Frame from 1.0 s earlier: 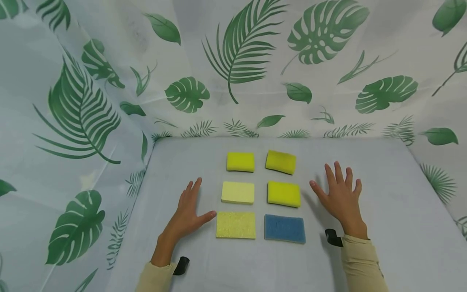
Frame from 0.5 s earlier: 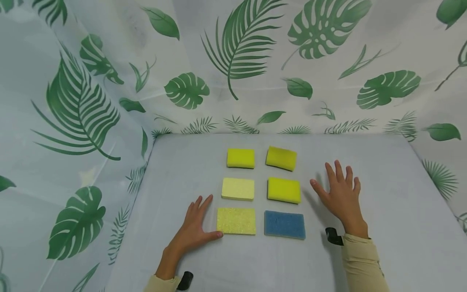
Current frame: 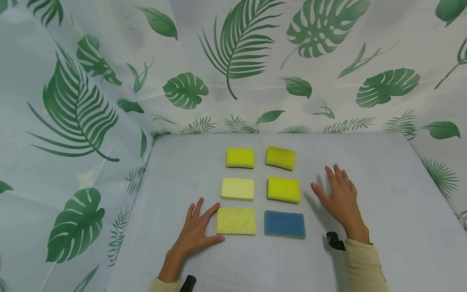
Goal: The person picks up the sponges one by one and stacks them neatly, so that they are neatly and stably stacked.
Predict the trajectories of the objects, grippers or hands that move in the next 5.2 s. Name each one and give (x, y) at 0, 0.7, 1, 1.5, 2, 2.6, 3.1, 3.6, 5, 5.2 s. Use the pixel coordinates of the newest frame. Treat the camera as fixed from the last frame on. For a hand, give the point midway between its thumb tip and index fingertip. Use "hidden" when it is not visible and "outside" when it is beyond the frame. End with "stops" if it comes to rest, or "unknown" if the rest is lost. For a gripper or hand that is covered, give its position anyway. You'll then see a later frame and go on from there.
blue scouring sponge: (285, 224) (285, 224) (285, 224) (285, 224) (285, 224) (285, 226) (286, 225) (287, 221) (262, 217) (255, 216)
right hand: (326, 176) (325, 185) (324, 189) (316, 204) (306, 221) (303, 225) (304, 224) (305, 221) (279, 215) (272, 214)

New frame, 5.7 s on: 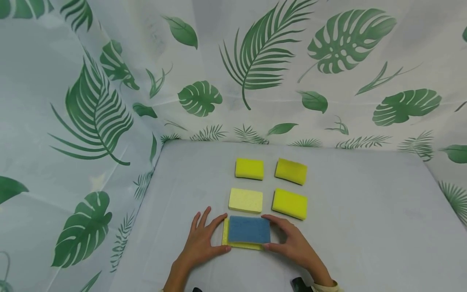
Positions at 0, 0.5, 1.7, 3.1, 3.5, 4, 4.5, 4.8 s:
right hand: (269, 229) (264, 231) (262, 233) (263, 232) (268, 228) (274, 222) (277, 217) (277, 214)

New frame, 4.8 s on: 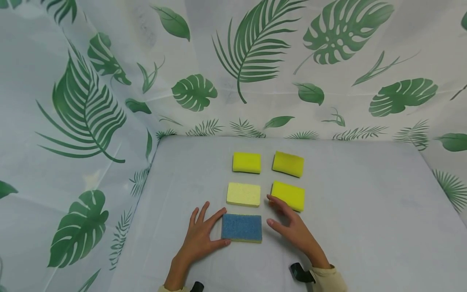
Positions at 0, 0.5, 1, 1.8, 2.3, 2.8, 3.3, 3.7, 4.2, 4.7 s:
pale yellow sponge: (244, 194) (244, 194) (244, 194) (243, 194) (242, 195) (243, 196) (245, 200) (246, 205) (247, 213) (245, 218)
right hand: (275, 207) (271, 204) (267, 199) (262, 196) (262, 197) (263, 197) (265, 200) (267, 205) (268, 213) (266, 218)

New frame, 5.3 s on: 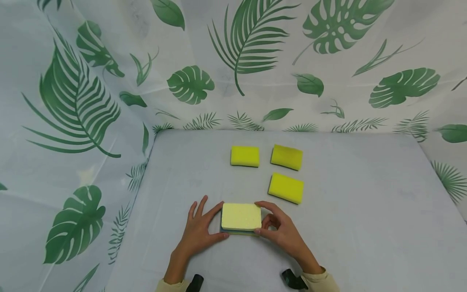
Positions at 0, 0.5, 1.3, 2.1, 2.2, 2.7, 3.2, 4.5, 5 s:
right hand: (263, 216) (263, 218) (262, 218) (261, 219) (261, 218) (262, 219) (263, 219) (267, 214) (288, 203)

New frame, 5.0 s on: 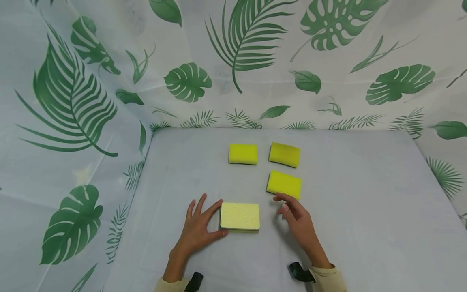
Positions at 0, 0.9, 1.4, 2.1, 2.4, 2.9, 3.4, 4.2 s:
right hand: (286, 200) (309, 190) (308, 186) (304, 188) (302, 188) (302, 187) (302, 188) (305, 191)

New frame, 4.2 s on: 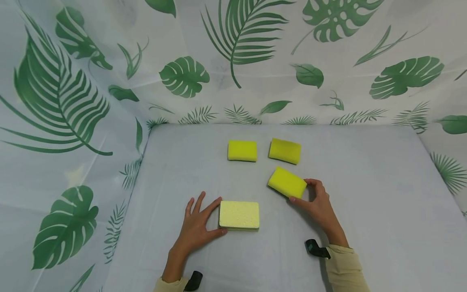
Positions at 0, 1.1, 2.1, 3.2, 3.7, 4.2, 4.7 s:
bright yellow sponge: (287, 184) (290, 183) (265, 189) (245, 206) (242, 209) stops
right hand: (305, 189) (308, 187) (284, 193) (264, 207) (261, 211) stops

